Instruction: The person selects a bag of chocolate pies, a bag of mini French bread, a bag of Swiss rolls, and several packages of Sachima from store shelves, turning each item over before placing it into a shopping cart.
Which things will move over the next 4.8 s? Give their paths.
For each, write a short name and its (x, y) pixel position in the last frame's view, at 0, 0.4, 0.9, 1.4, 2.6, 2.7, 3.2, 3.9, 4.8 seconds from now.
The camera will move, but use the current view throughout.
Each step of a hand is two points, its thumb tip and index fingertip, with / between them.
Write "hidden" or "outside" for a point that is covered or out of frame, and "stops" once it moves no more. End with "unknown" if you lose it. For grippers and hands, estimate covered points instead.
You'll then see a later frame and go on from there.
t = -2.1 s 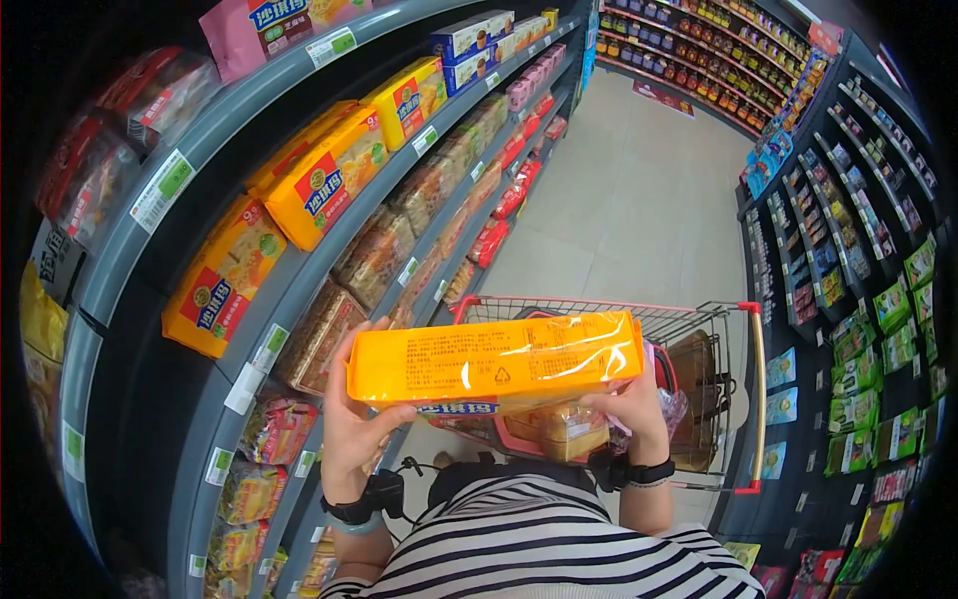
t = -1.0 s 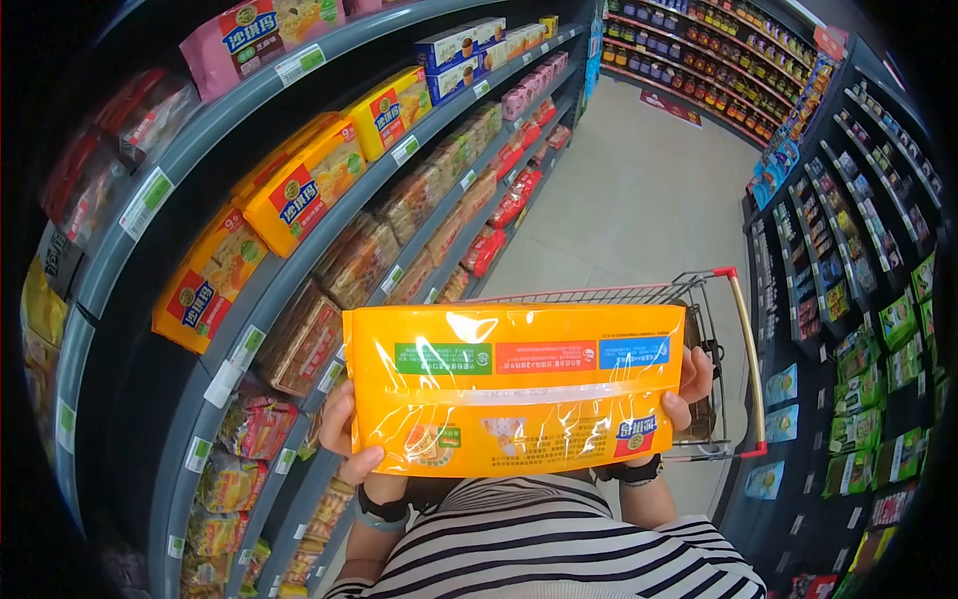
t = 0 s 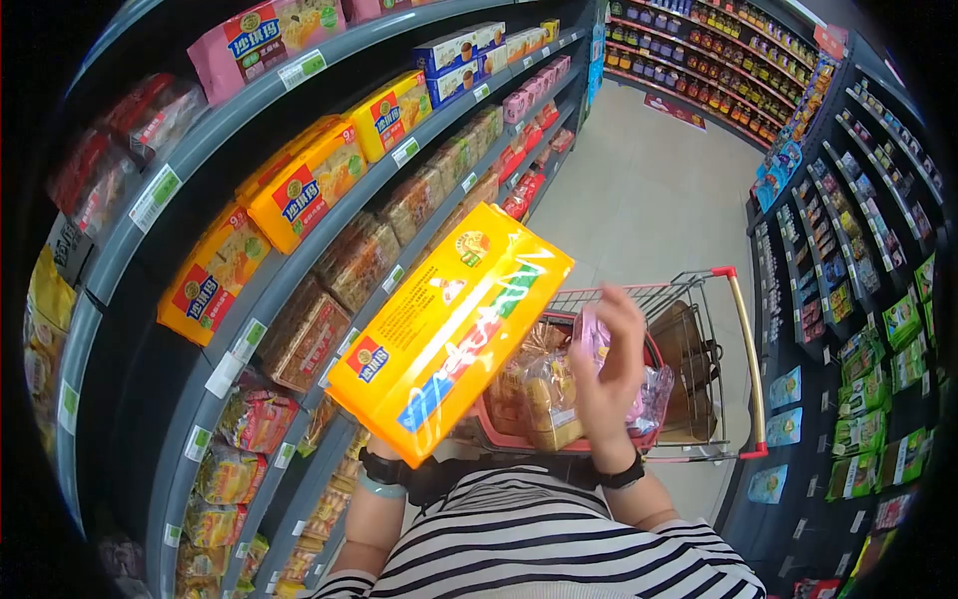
orange Sachima package: (451, 332) (463, 359) (510, 331) (563, 342) (631, 322) stops
orange Sachima package: (213, 274) (213, 274) (213, 274) (213, 274) (213, 274) (213, 274) (214, 278) (191, 324) (318, 319)
left hand: (399, 373)/(436, 348) (369, 366)/(402, 343) (385, 319)/(428, 311) (463, 310)/(499, 312) (284, 317)/(280, 308) (235, 315)/(212, 313) (199, 312)/(175, 307) (149, 358)/(159, 354) (298, 353)/(338, 323)
right hand: (570, 345)/(595, 306) (571, 352)/(577, 309) (609, 355)/(619, 320) (650, 363)/(657, 341) (413, 355)/(405, 319) (369, 369)/(350, 331) (250, 349)/(244, 318) (228, 296)/(234, 276) (339, 445)/(305, 399)

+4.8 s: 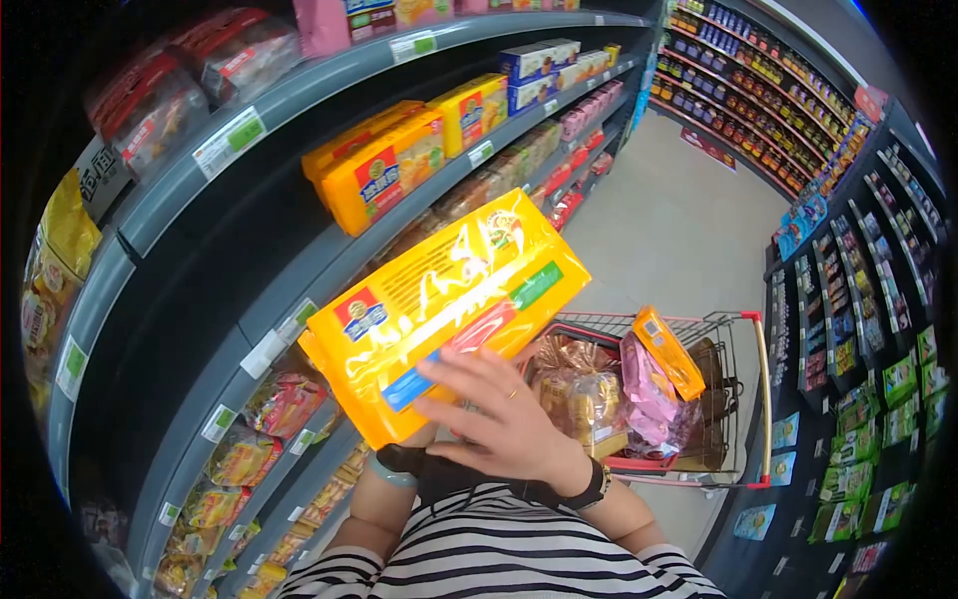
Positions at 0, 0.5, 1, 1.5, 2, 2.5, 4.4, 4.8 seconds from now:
orange Sachima package: (445, 317) (496, 341) (517, 360) (649, 395) (691, 426) (681, 440) stops
orange Sachima package: (383, 172) (383, 172) (383, 172) (383, 172) (383, 172) (383, 172) (540, 282) (561, 247)
left hand: (397, 348)/(450, 322) (444, 354)/(491, 326) (474, 348)/(505, 320) (600, 353)/(632, 373) (613, 353)/(627, 354) (485, 272)/(479, 256) (444, 229)/(468, 219) (471, 247)/(476, 233)
right hand: (439, 450)/(424, 402) (532, 474)/(529, 461) (669, 368)/(652, 317) (720, 413)/(708, 402) (679, 410)/(695, 401) (642, 344)/(657, 322) (556, 262)/(537, 251) (588, 276)/(616, 262)

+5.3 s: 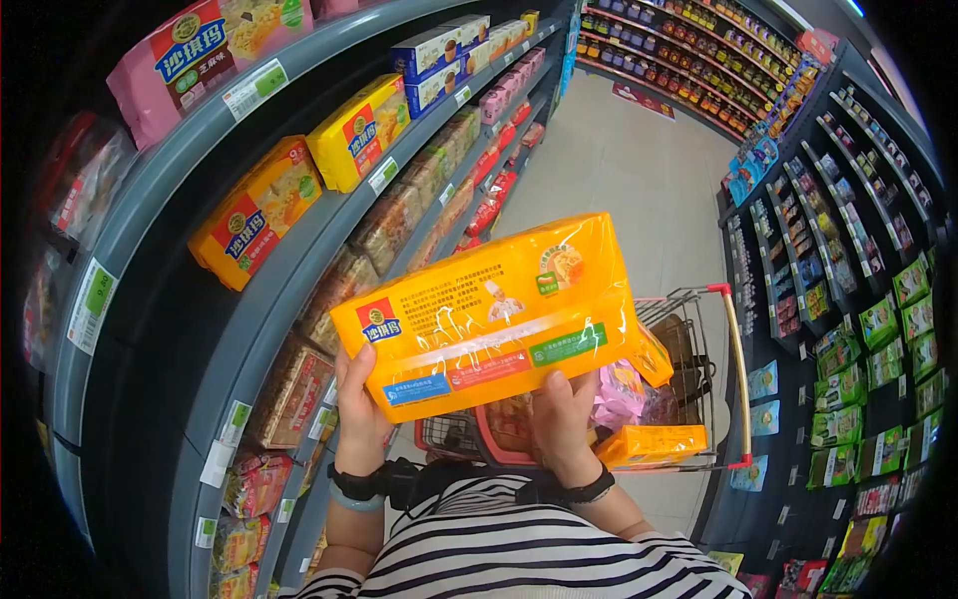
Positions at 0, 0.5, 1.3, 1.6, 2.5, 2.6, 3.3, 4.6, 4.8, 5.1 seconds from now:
orange Sachima package: (486, 316) (579, 346) (653, 379) stops
orange Sachima package: (257, 213) (257, 213) (257, 213) (251, 213) (339, 289) (374, 283) (460, 331) (482, 378) (493, 372) (544, 348)
left hand: (366, 347)/(371, 314) (508, 349)/(503, 320) (409, 279)/(381, 256) (228, 250)/(179, 265) (266, 349)/(265, 327) (294, 345)/(296, 322) (471, 367)/(456, 325) (409, 421)/(419, 379) (438, 391)/(445, 353) (517, 324)/(487, 292)
right hand: (551, 373)/(563, 328) (644, 369)/(660, 358) (552, 334)/(563, 308) (415, 353)/(410, 317) (365, 372)/(372, 305) (385, 357)/(405, 297) (546, 403)/(560, 361) (600, 361)/(617, 313) (580, 443)/(583, 360) (582, 423)/(590, 329)

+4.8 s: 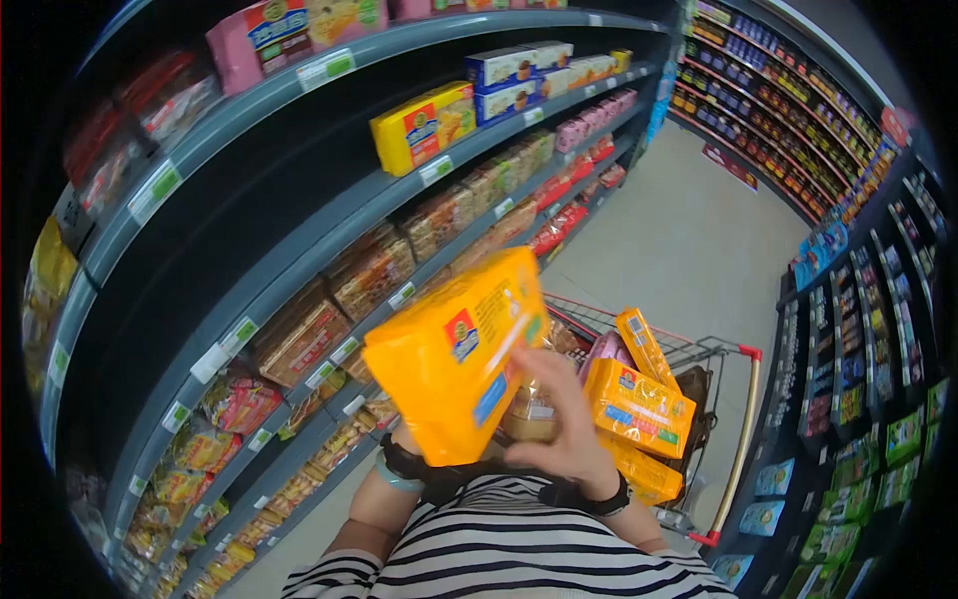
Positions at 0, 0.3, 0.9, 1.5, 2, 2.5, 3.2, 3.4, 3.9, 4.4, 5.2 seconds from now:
orange Sachima package: (457, 353) (519, 352) (514, 341) (512, 324) (512, 324) (512, 324) (512, 324) (512, 324) hidden hidden hidden
yellow Sachima package: (424, 127) (424, 127) (424, 127) (424, 127) (422, 123) (392, 129) (456, 190) (473, 200) (499, 226) (452, 221) (439, 233)
left hand: (403, 354)/(426, 327) (494, 317)/(480, 284) (521, 365)/(521, 332) (438, 241)/(426, 222) (412, 135)/(389, 129) (364, 160)/(338, 154) (379, 199)/(388, 201) (403, 201)/(403, 200) (423, 243)/(410, 192) (439, 242)/(443, 224) unknown
right hand: (503, 443)/(527, 357) (519, 429)/(562, 342) (503, 402)/(492, 400) (481, 343)/(489, 333) (495, 320)/(509, 321) (508, 300)/(517, 301) (483, 248)/(489, 216) (497, 227)/(505, 207) (507, 267)/(507, 233) (455, 256)/(462, 212) (534, 234)/(554, 210)

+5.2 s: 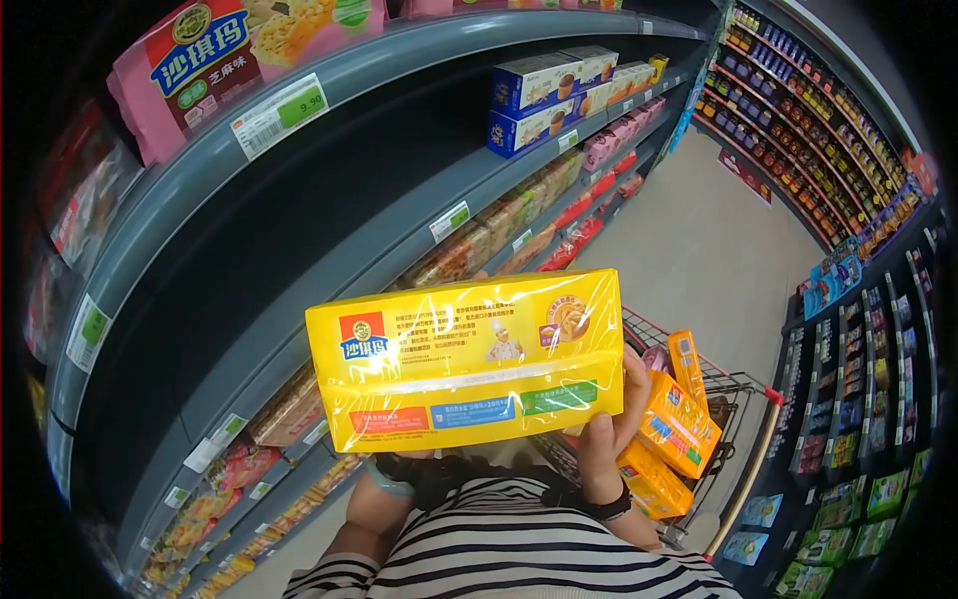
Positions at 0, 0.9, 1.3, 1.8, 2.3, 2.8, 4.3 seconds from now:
yellow Sachima package: (465, 361) (473, 362) (473, 360) (469, 360) (471, 362) (471, 365) (453, 264)
right hand: (600, 414)/(620, 353) (605, 416)/(621, 359) (598, 413)/(622, 357) (590, 402)/(617, 353) (589, 398)/(614, 355) (589, 394)/(615, 355) (561, 282)/(575, 255)

